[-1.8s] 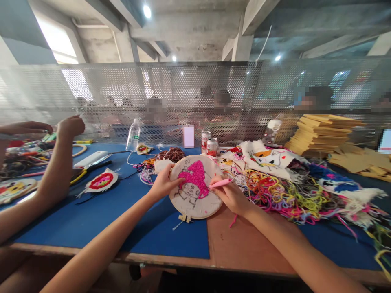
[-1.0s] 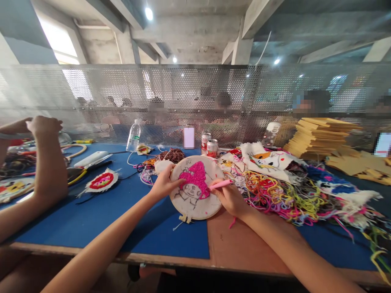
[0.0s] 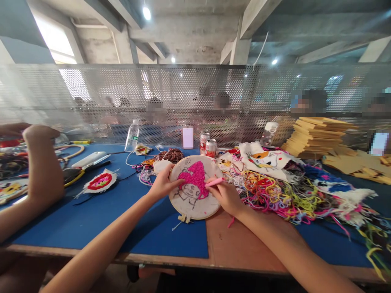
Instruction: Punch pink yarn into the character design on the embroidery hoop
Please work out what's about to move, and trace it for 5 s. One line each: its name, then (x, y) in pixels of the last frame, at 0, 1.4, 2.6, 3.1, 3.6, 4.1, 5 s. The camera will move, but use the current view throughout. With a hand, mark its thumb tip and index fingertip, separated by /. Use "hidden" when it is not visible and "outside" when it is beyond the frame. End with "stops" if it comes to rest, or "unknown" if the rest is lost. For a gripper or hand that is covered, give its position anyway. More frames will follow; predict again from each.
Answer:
pink punch needle: (214, 183) (217, 184) (221, 183) (213, 190) (221, 187) (225, 186) (215, 191)
right hand: (208, 187)/(206, 187) (208, 188)/(208, 191) (212, 187)/(210, 190) (205, 193)/(205, 196) (211, 191)/(208, 191) (215, 189)/(212, 191) (208, 194)/(206, 197)

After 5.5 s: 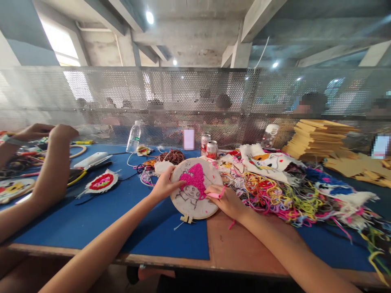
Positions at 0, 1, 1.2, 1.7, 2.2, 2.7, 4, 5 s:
embroidery hoop with pink character design: (196, 189) (196, 189) (194, 193) (195, 191) (193, 195) (192, 198) (194, 195) (194, 195)
pink punch needle: (214, 195) (212, 189) (212, 193) (214, 182) (206, 185) (208, 188) (214, 188) (214, 200)
left hand: (186, 181)/(181, 172) (185, 179)/(180, 174) (182, 171)/(180, 177) (179, 174)/(184, 178) (178, 173)/(183, 175) (181, 172)/(184, 175) (188, 179)/(185, 169) (187, 180)/(185, 170)
right hand: (207, 195)/(205, 198) (208, 194)/(206, 196) (206, 197)/(204, 199) (208, 194)/(207, 194) (202, 197)/(200, 197) (203, 198)/(202, 199) (208, 197)/(206, 196) (205, 203)/(202, 205)

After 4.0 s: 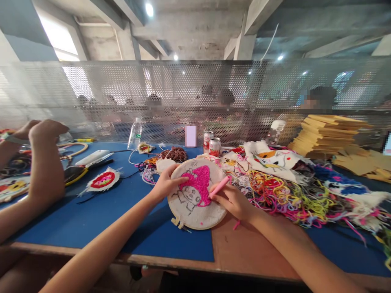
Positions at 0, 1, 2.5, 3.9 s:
pink punch needle: (219, 187) (218, 200) (215, 185) hidden
left hand: (190, 178)/(188, 168) (190, 179)/(187, 168) (184, 178)/(180, 182) unknown
right hand: (212, 197)/(209, 195) (209, 203)/(205, 205) (210, 192)/(209, 194) (120, 230)/(128, 225)

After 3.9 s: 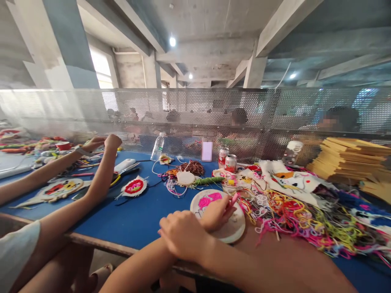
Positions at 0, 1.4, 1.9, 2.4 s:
right hand: (163, 229)/(167, 226) (171, 287)/(170, 278) (244, 216)/(237, 220) (141, 200)/(142, 198)

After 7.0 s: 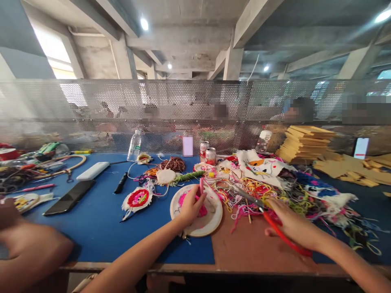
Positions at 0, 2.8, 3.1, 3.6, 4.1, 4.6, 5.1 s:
pink punch needle: (202, 187) (201, 187) (199, 186) (198, 185) (196, 182) stops
scissors with red and yellow handles: (266, 211) (216, 147) (221, 166) (248, 218) (246, 223) (237, 216) (235, 212)
left hand: (205, 192)/(205, 195) (207, 194)/(205, 193) (205, 191)/(202, 193) (204, 190)/(202, 191) stops
right hand: (260, 227)/(259, 204) (211, 159)/(209, 155) (219, 171)/(224, 170) (250, 228)/(254, 218) (249, 238)/(252, 223) (241, 224)/(241, 214) (239, 222)/(239, 212)

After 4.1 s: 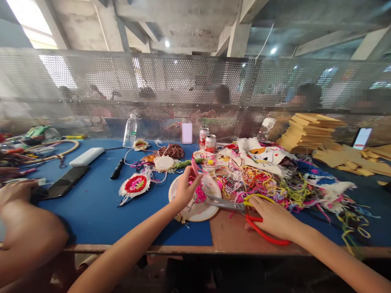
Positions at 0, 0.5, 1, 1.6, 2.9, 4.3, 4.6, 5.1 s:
pink punch needle: (195, 168) (195, 169) (196, 169) (189, 167) (201, 183) (203, 183) (203, 182) (207, 179)
scissors with red and yellow handles: (244, 209) (236, 202) (234, 198) (251, 192) (247, 186) stops
left hand: (202, 175)/(199, 175) (202, 175)/(200, 176) (203, 176)/(200, 176) (195, 169)/(194, 166) (203, 183)/(208, 181) (204, 185)/(206, 188) stops
right hand: (246, 222)/(250, 209) (239, 210)/(239, 201) (237, 207)/(238, 198) (251, 197)/(253, 190) (209, 167)/(203, 175) (212, 168)/(211, 171) (211, 168)/(206, 175) (214, 168)/(212, 170)

